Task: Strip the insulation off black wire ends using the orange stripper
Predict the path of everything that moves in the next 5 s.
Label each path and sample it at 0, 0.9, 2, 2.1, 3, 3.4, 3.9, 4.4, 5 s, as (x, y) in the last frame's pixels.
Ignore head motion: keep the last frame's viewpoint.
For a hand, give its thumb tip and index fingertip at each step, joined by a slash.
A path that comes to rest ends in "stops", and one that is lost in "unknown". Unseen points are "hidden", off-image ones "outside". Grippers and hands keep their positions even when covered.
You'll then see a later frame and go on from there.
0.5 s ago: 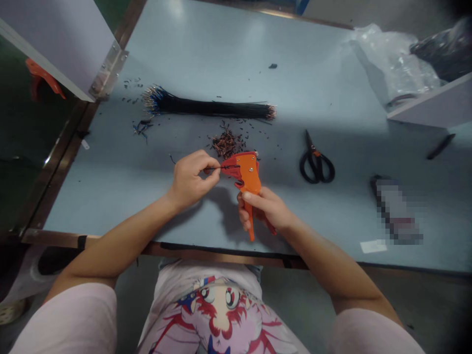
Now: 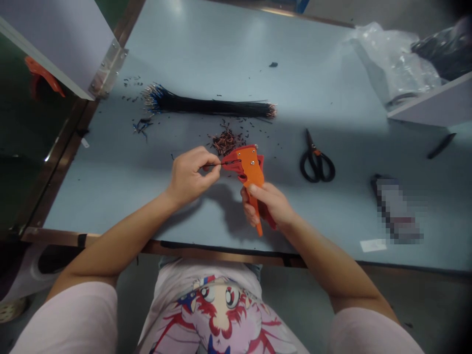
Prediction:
orange wire stripper: (254, 176) (261, 166) (241, 177) (239, 173) (239, 180) (254, 169) (267, 163) (248, 178) (249, 182)
single black wire: (201, 169) (183, 154) (184, 155) (183, 155) (182, 155) (190, 169) (189, 172) (193, 162) (200, 171)
left hand: (217, 166)/(219, 170) (203, 150)/(205, 152) (204, 149)/(204, 152) (203, 148)/(203, 151) (202, 149)/(201, 151) (208, 163)/(209, 164) (213, 173)/(215, 174) (209, 157)/(210, 157) (218, 166)/(220, 168)
right hand: (247, 186)/(247, 201) (260, 185)/(248, 180) (252, 198)/(232, 187) (252, 206)/(230, 186) (247, 211)/(227, 194) (252, 205)/(236, 181) (258, 192)/(248, 175) (243, 199)/(234, 195) (244, 202)/(235, 203)

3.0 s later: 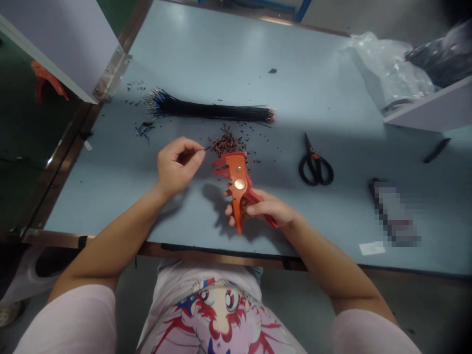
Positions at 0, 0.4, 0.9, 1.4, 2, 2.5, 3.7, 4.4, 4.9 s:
orange wire stripper: (239, 182) (254, 171) (267, 166) (248, 180) (249, 184) (248, 183) (250, 179) (254, 170) (252, 174)
single black wire: (184, 157) (191, 171) (190, 174) (194, 164) (201, 173) (202, 173) (201, 172) (190, 180) (190, 161)
left hand: (203, 152)/(202, 154) (208, 165)/(210, 166) (213, 175)/(216, 176) (210, 159)/(211, 160) (219, 169)/(221, 171) (217, 170)/(217, 174) (217, 168)/(217, 171) (217, 181)/(218, 182) (207, 157)/(209, 157)
right hand: (247, 213)/(228, 196) (252, 207)/(236, 183) (258, 194)/(248, 177) (243, 201)/(235, 197) (245, 204)/(236, 205) (244, 200)/(238, 206) (243, 197)/(253, 204) (258, 183)/(245, 184) (259, 196)/(238, 186)

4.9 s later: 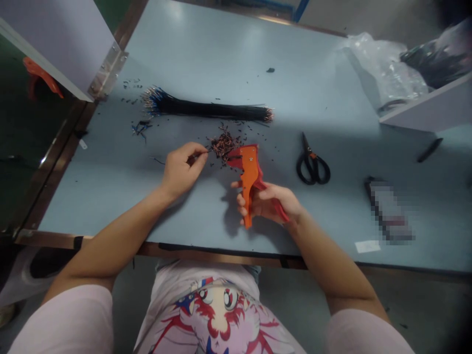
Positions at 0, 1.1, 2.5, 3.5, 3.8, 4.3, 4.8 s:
orange wire stripper: (250, 173) (246, 162) (249, 178) (249, 181) (248, 181) (249, 179) (254, 171)
single black wire: (187, 160) (186, 157) (199, 167) (209, 175) (208, 176) (208, 173) (192, 169)
left hand: (205, 157)/(207, 156) (202, 152)/(204, 152) (216, 165)/(217, 167) (233, 182)/(236, 183) (233, 184)/(237, 182) (232, 182)/(235, 181) (212, 163)/(215, 161)
right hand: (257, 195)/(236, 185) (246, 190)/(230, 169) (251, 200)/(235, 196) (248, 197)/(239, 200) (248, 195)/(241, 201) (247, 186)/(243, 201) (255, 172)/(245, 183)

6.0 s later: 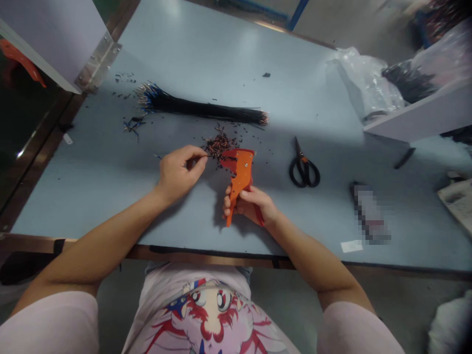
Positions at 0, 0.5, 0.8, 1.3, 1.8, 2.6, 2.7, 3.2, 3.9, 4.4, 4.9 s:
orange wire stripper: (242, 178) (241, 180) (240, 181) (238, 184) (243, 183) (246, 183) (245, 182) (275, 163) (245, 179) (243, 183) (244, 183)
single black wire: (187, 162) (191, 169) (193, 172) (194, 171) (193, 169) (193, 169) (193, 169) (173, 149) (191, 165) (195, 170) (195, 171)
left hand: (205, 159)/(206, 159) (207, 162)/(211, 163) (210, 165)/(213, 165) (210, 166)/(212, 168) (210, 165)/(213, 167) (212, 166)/(214, 168) (212, 167)/(214, 170) (192, 147)/(194, 147) (210, 163)/(212, 165) (213, 167)/(214, 170) (212, 169)/(213, 172)
right hand: (242, 193)/(229, 193) (241, 190)/(228, 196) (240, 192)/(226, 197) (234, 199)/(225, 199) (240, 199)/(230, 203) (242, 198)/(235, 206) (241, 196)/(237, 207) (269, 166)/(261, 178) (245, 192)/(231, 198) (242, 198)/(229, 204) (240, 198)/(233, 207)

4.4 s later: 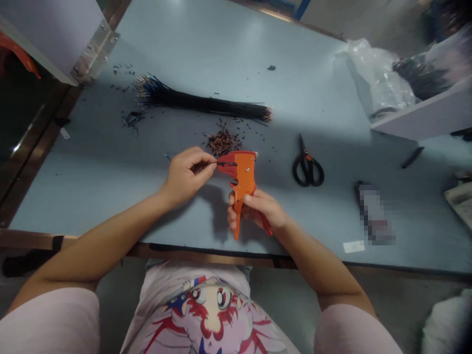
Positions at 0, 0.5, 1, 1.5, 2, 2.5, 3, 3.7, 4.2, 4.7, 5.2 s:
orange wire stripper: (246, 182) (247, 182) (248, 178) (246, 174) (246, 179) (246, 182) (249, 177) (254, 172) (253, 167) (247, 175) (247, 177)
single black wire: (195, 167) (195, 169) (195, 167) (182, 154) (196, 166) (196, 169) (197, 167) (185, 156) (177, 154) (186, 157) (188, 160)
left hand: (215, 164)/(216, 167) (213, 166)/(214, 170) (212, 164)/(214, 165) (202, 152)/(206, 152) (214, 165)/(215, 167) (214, 167)/(214, 172) (213, 165)/(214, 169) (204, 156)/(205, 157) (197, 151)/(199, 150) (205, 154)/(205, 154) (208, 156)/(209, 157)
right hand: (245, 197)/(231, 203) (242, 197)/(234, 206) (248, 187)/(243, 200) (250, 187)/(236, 191) (246, 201)/(233, 199) (243, 199)/(236, 205) (247, 188)/(241, 199) (254, 177)/(240, 184) (256, 179)/(243, 181) (244, 192)/(235, 190) (245, 194)/(233, 195)

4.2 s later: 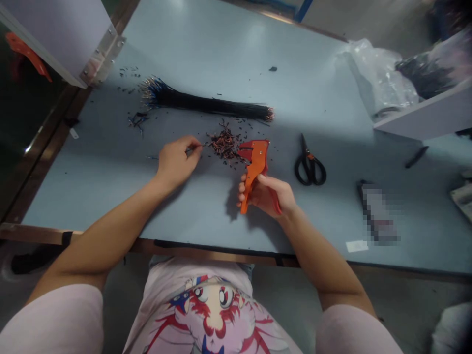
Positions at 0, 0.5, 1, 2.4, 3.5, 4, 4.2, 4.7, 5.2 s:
orange wire stripper: (256, 166) (250, 174) (249, 176) (255, 183) (256, 167) (262, 165) (260, 166) (256, 170) (255, 174)
single black wire: (181, 153) (190, 156) (193, 160) (215, 181) (197, 171) (190, 158) (181, 154) hidden hidden
left hand: (201, 150)/(202, 150) (209, 153)/(209, 154) (212, 156)/(213, 157) (235, 186)/(241, 185) (216, 173)/(217, 174) (208, 154)/(211, 155) (197, 151)/(199, 152) (203, 147)/(206, 145) (199, 153)/(199, 149)
right hand: (258, 178)/(246, 180) (247, 190)/(238, 188) (248, 192)/(236, 193) (256, 197)/(246, 205) (259, 167)/(248, 176) (264, 167)/(250, 172) (261, 169)/(248, 173) (258, 173)/(246, 174) (252, 177)/(246, 178)

